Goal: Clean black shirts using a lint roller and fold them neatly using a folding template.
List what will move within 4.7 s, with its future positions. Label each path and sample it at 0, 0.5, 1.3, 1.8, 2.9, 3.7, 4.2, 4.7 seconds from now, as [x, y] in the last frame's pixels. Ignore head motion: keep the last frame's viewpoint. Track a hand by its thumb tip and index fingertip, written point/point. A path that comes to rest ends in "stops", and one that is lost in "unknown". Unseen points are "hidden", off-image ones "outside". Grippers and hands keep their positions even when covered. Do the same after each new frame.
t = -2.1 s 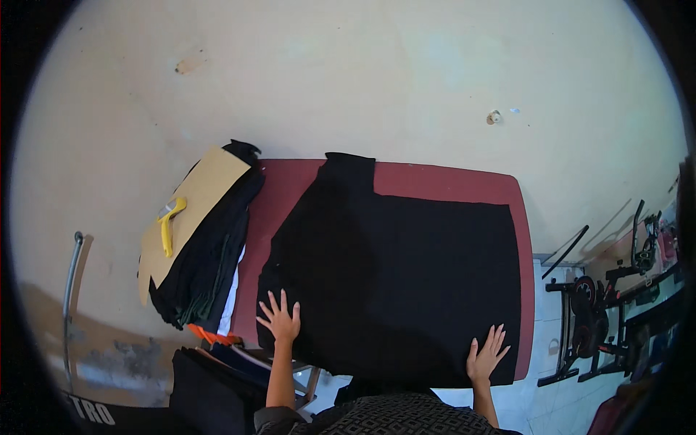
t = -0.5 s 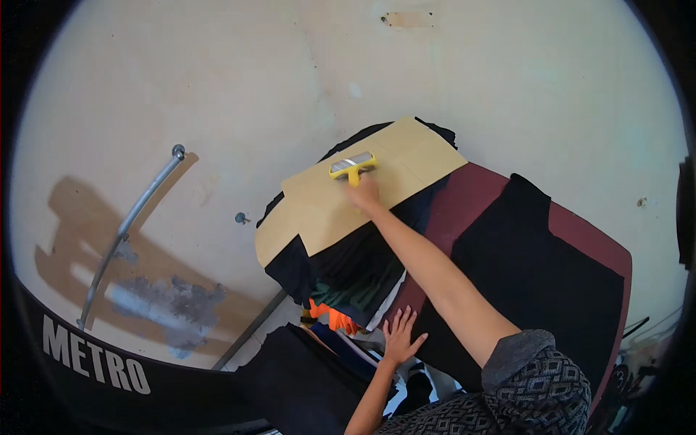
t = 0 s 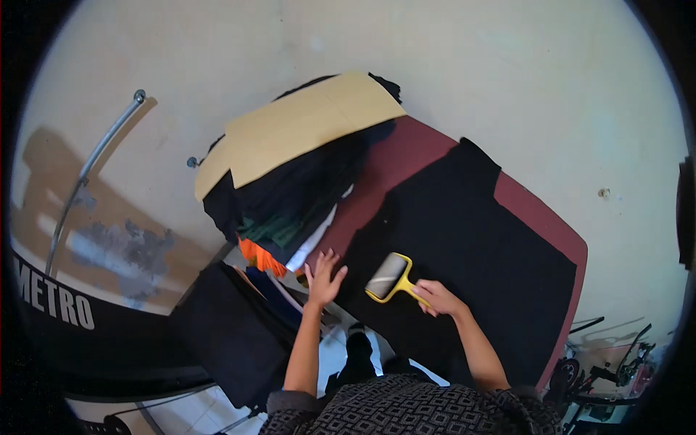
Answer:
yellow lint roller: [398, 282] [530, 382] [429, 292] [505, 349] [527, 389] [478, 254] [512, 360] [468, 200]
left hand: [345, 271]/[337, 257] [346, 266]/[333, 252] [330, 245]/[331, 241] [357, 247]/[353, 232] [346, 237]/[334, 222] [359, 250]/[347, 234] stops
right hand: [415, 288]/[420, 298] [540, 384]/[536, 390] [444, 300]/[443, 313] [513, 355]/[506, 368] [530, 396]/[523, 407] [488, 265]/[484, 283] [519, 371]/[512, 384] [476, 209]/[477, 230]

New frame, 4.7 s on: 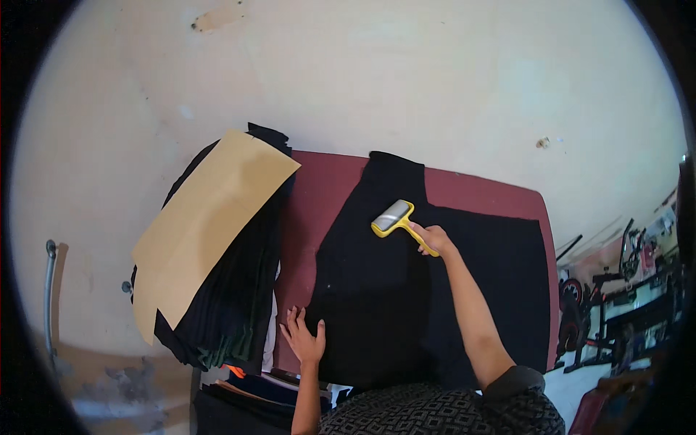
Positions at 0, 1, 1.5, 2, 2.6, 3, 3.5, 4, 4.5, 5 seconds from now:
yellow lint roller: [400, 222] [481, 226] [520, 371] [529, 237] [549, 368] [470, 334] [506, 330] [401, 313] [174, 233] [176, 238]
left hand: [321, 323]/[302, 311] [312, 322]/[294, 309] [310, 319]/[291, 308] [357, 329]/[338, 314] [511, 371]/[507, 364] [491, 388]/[487, 375] [395, 376]/[387, 378] [321, 367]/[307, 363] [338, 376]/[332, 369] [337, 378]/[333, 372]
right hand: [412, 226]/[422, 244] [489, 230]/[483, 253] [528, 378]/[515, 394] [533, 242]/[521, 261] [555, 374]/[552, 390] [480, 330]/[491, 338] [516, 327]/[525, 335] [418, 309]/[431, 319] [189, 242]/[197, 228] [366, 269]/[377, 252]

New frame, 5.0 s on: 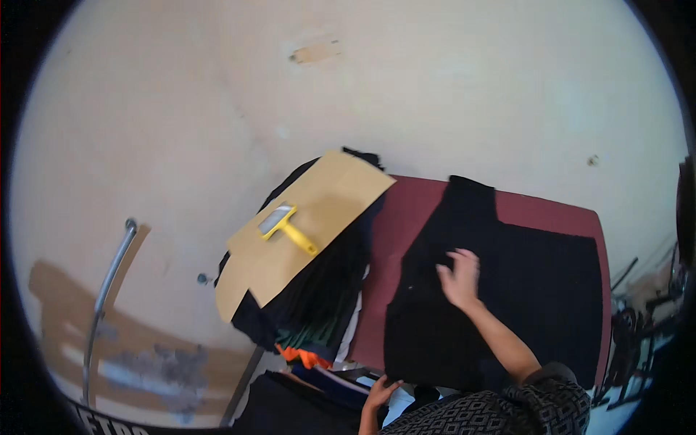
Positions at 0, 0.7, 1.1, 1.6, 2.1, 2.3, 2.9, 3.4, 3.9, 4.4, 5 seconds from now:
black shirt: [498, 299] [510, 314] [550, 279] [652, 151] [552, 256] [572, 307] [519, 326] [525, 329] [520, 294] [519, 294] [527, 300]
left hand: [401, 381]/[397, 377] [385, 398]/[387, 398] [361, 271]/[358, 260] [50, 105]/[61, 86] unknown
right hand: [448, 270]/[458, 256] [583, 375]/[591, 378] [647, 280]/[639, 282] unknown

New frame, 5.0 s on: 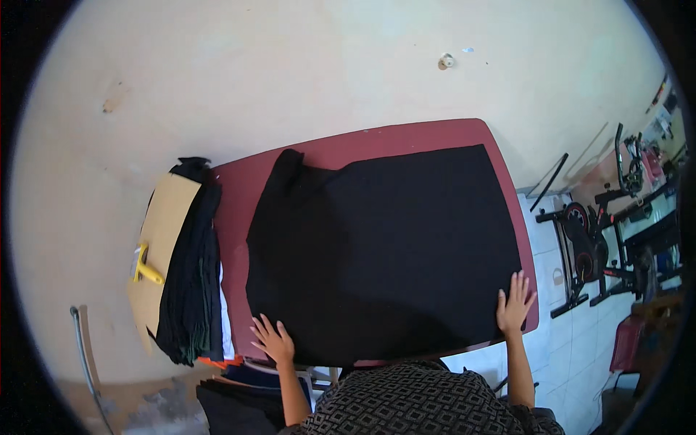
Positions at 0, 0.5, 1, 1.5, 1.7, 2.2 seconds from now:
yellow lint roller: [144, 266] [144, 266] [144, 266] [135, 277] [231, 303] [295, 315]
black shirt: [383, 259] [364, 276] [332, 272] stops
left hand: [281, 322]/[264, 314] [267, 329]/[258, 319] [271, 328]/[262, 320] [272, 330]/[264, 322] [273, 329]/[265, 320] [264, 331]/[255, 319]
right hand: [501, 292]/[515, 274] [502, 304]/[517, 289] [215, 280]/[205, 259] [162, 285]/[148, 273] [259, 312]/[241, 303] [320, 320]/[305, 309]

